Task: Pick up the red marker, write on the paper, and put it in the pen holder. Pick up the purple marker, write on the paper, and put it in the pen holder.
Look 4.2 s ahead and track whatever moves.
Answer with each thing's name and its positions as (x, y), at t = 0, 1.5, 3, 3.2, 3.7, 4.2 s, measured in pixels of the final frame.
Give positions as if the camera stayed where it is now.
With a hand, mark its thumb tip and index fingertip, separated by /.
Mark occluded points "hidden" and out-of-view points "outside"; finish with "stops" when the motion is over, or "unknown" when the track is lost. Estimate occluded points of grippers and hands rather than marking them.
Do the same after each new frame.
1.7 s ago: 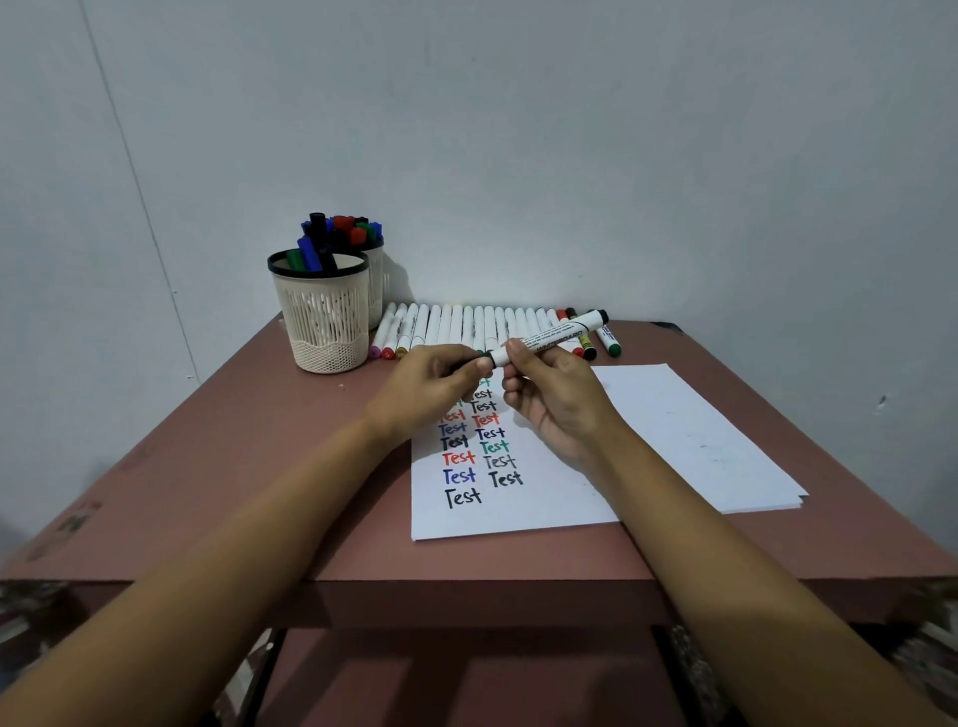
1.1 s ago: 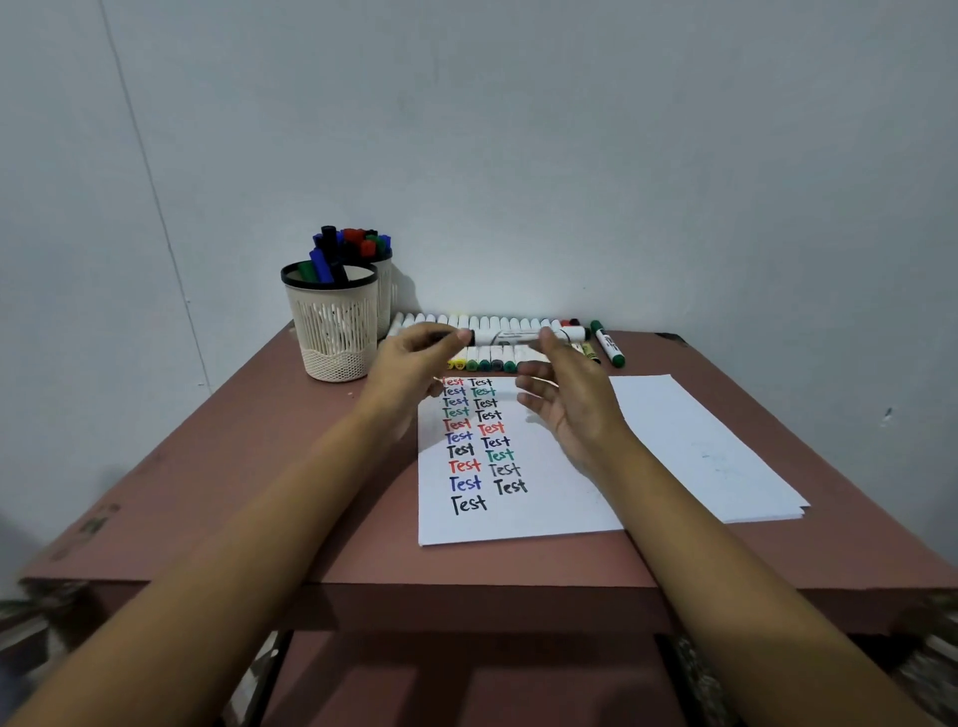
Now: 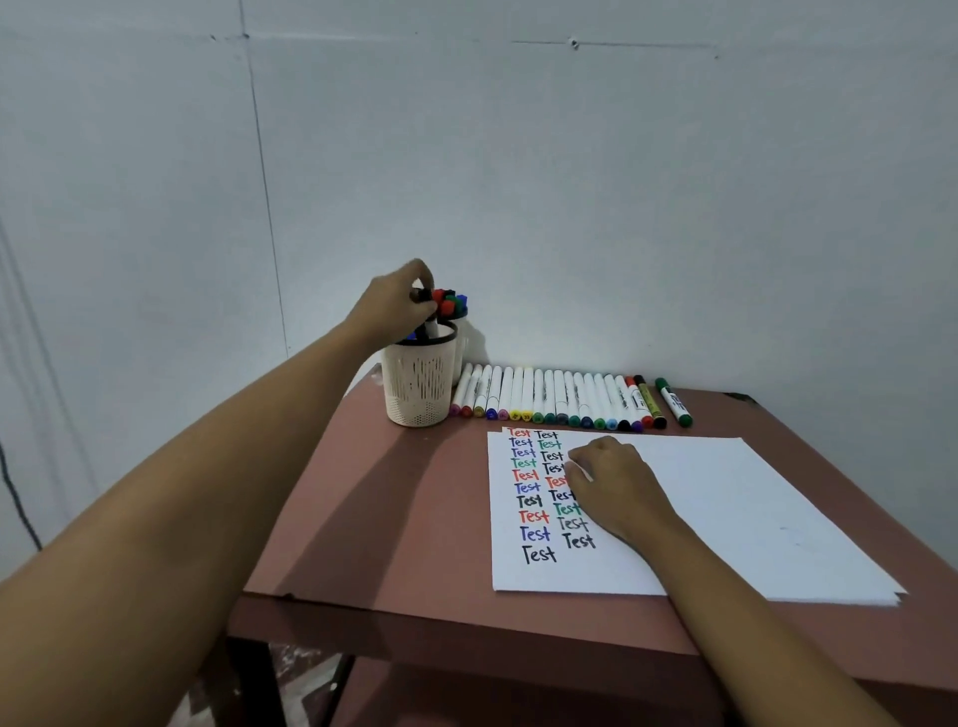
green whiteboard marker: (674, 402) (674, 402) (584, 416) (582, 412) (583, 408) (650, 428)
left hand: (431, 300)/(430, 288) (516, 424)/(516, 419) (558, 436)/(542, 442) (562, 433)/(546, 441) (564, 447)/(555, 407) (494, 421)/(500, 396)
right hand: (569, 458)/(569, 447) (699, 410)/(703, 416) (569, 401)/(564, 431) (570, 400)/(568, 426) (579, 393)/(576, 415) (591, 417)/(612, 429)

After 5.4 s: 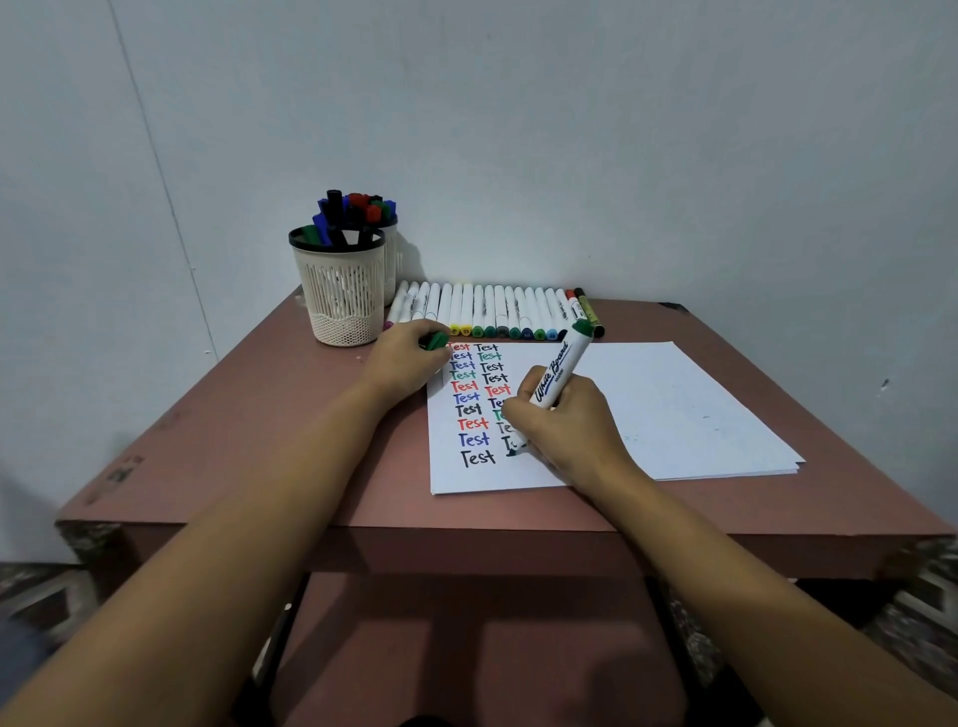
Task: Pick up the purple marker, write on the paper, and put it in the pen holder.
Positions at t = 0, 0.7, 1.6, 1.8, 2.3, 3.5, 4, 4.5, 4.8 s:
green whiteboard marker: (555, 375) (556, 375) (553, 374) (573, 370) (560, 373) (587, 291) (563, 305) (542, 310) (546, 313)
left hand: (448, 344)/(448, 328) (447, 344)/(446, 328) (448, 345)/(447, 329) (448, 344)/(447, 328) (448, 345)/(447, 329) (477, 331)/(483, 303) (493, 338)/(495, 327) (499, 332)/(501, 333) (504, 334)/(510, 342)
right hand: (509, 403)/(523, 412) (513, 397)/(533, 411) (513, 394)/(538, 412) (527, 386)/(550, 407) (523, 389)/(550, 411) (549, 289)/(547, 302) (532, 302)/(528, 309) (515, 299)/(513, 319) (519, 310)/(516, 323)

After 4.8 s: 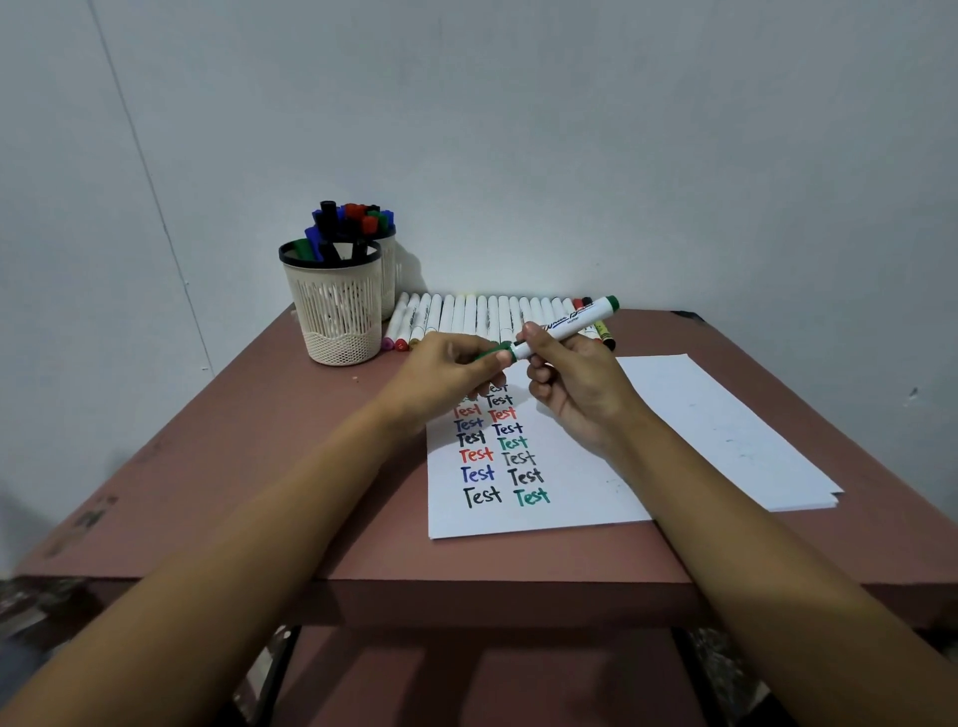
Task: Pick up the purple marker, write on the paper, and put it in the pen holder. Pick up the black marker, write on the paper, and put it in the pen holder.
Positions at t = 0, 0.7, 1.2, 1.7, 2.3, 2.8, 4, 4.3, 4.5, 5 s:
green whiteboard marker: (554, 330) (505, 313) (386, 240) (313, 205) (336, 231) (353, 250) stops
black marker with yellow-green barrel: (602, 330) (602, 330) (602, 330) (602, 330) (602, 330) (602, 330) (612, 294) (549, 308) (523, 334) (532, 327)
left hand: (508, 353)/(515, 363) (464, 305)/(466, 308) (370, 194)/(345, 166) (307, 167)/(295, 141) (321, 209)/(338, 207) (458, 350)/(463, 345) (454, 349)/(450, 339) (472, 343)/(470, 305) (489, 360)/(485, 318) (492, 352)/(487, 351)
right hand: (524, 327)/(521, 342) (556, 297)/(550, 310) (505, 385)/(507, 374) (506, 386)/(508, 368) (504, 388)/(507, 370) (521, 371)/(519, 387) (634, 296)/(627, 312) (606, 284)/(598, 325) (576, 301)/(585, 337) (516, 315)/(517, 338)

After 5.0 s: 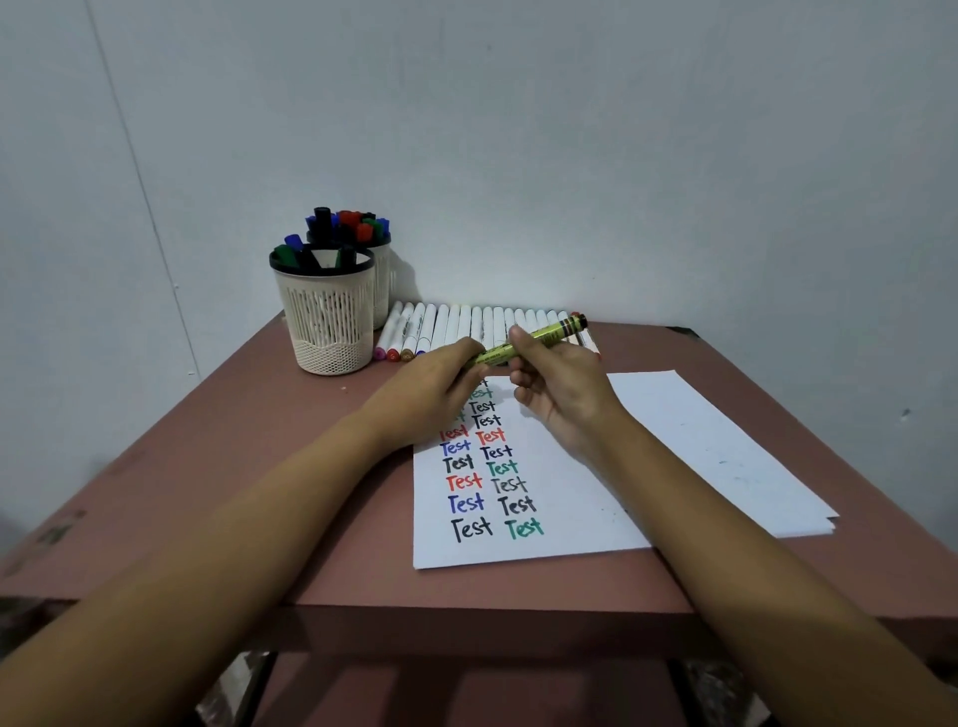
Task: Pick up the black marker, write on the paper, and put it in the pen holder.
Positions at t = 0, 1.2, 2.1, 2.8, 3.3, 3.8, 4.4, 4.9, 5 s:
black marker with yellow-green barrel: (527, 343) (559, 317) (550, 326) (552, 325) (556, 324) (554, 325) (561, 324) (579, 321) (585, 315)
left hand: (485, 366)/(480, 364) (419, 341)/(422, 325) (429, 348)/(427, 338) (432, 350)/(430, 343) (431, 350)/(430, 344) (433, 350)/(430, 345) (434, 350)/(431, 345) (422, 338)/(431, 336) (422, 331)/(431, 329)
right hand: (510, 328)/(511, 352) (516, 346)/(518, 340) (512, 351)/(521, 351) (511, 352)/(527, 355) (516, 348)/(530, 352) (514, 349)/(531, 354) (522, 345)/(539, 350) (537, 333)/(547, 334) (542, 325)/(549, 321)

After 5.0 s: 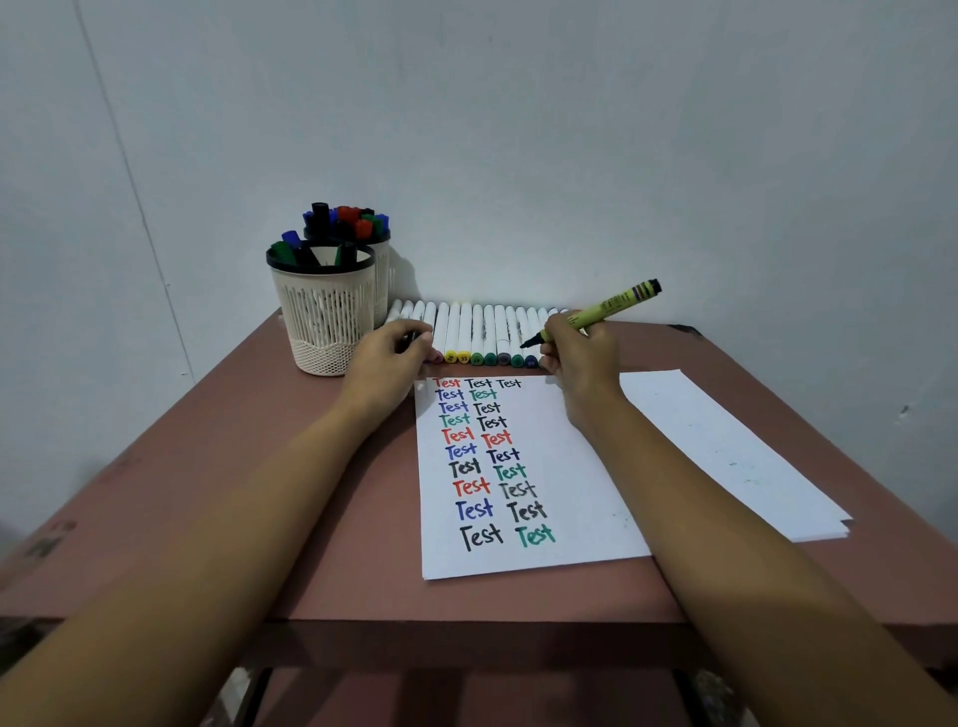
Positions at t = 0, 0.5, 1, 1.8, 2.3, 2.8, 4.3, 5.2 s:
black marker with yellow-green barrel: (591, 315) (565, 288) (571, 324) (555, 330) (541, 334) (394, 219) hidden hidden
left hand: (425, 331)/(433, 328) (462, 340)/(460, 304) (487, 362)/(487, 349) (491, 352)/(495, 378) (477, 338)/(480, 345) (357, 172)/(354, 153) (455, 369)/(455, 363) (453, 369)/(455, 363)
right hand: (547, 324)/(554, 321) (520, 296)/(518, 302) (531, 323)/(529, 334) (516, 330)/(506, 345) (521, 324)/(511, 329) (518, 387)/(516, 389) (519, 389)/(524, 402) (606, 350)/(609, 350)

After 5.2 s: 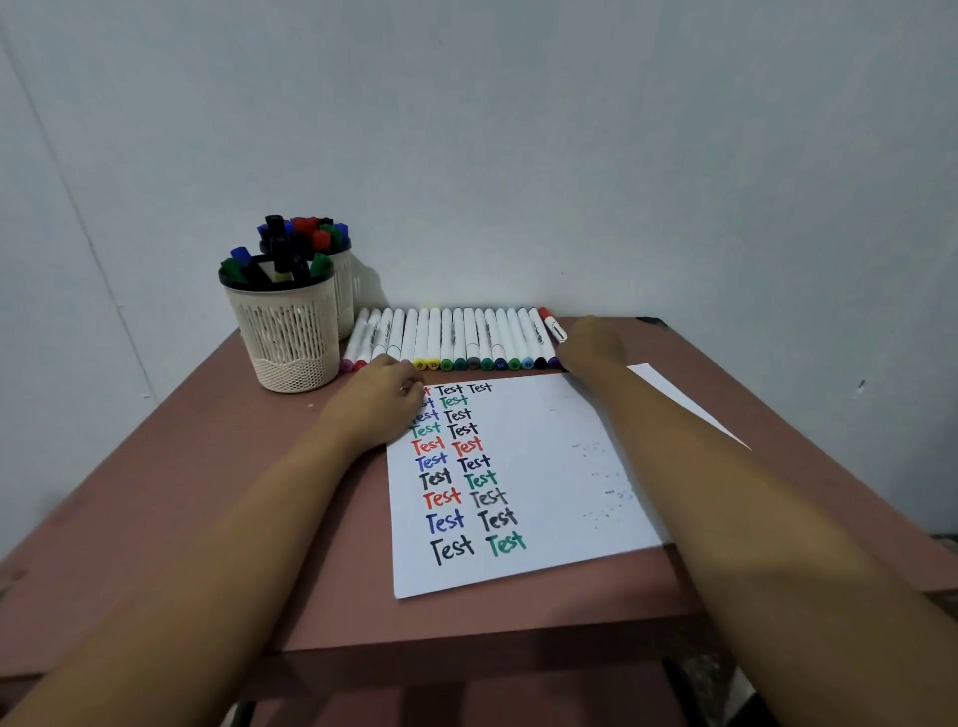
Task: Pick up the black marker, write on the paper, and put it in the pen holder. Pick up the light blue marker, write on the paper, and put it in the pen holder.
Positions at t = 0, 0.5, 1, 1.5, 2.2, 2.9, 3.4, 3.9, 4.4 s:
white marker with red cap: (555, 330) (539, 308) (502, 348) (501, 337) (536, 340) stops
left hand: (421, 376)/(424, 369) (412, 355)/(417, 330) (466, 370)/(462, 371) (471, 360)/(467, 347) (387, 348)/(400, 346) (394, 352)/(410, 352) (391, 352)/(404, 349) stops
right hand: (574, 346)/(577, 347) (577, 295)/(571, 301) (507, 318)/(512, 344) (488, 328)/(491, 350) (497, 364)/(510, 356) (489, 372)/(496, 360) stops

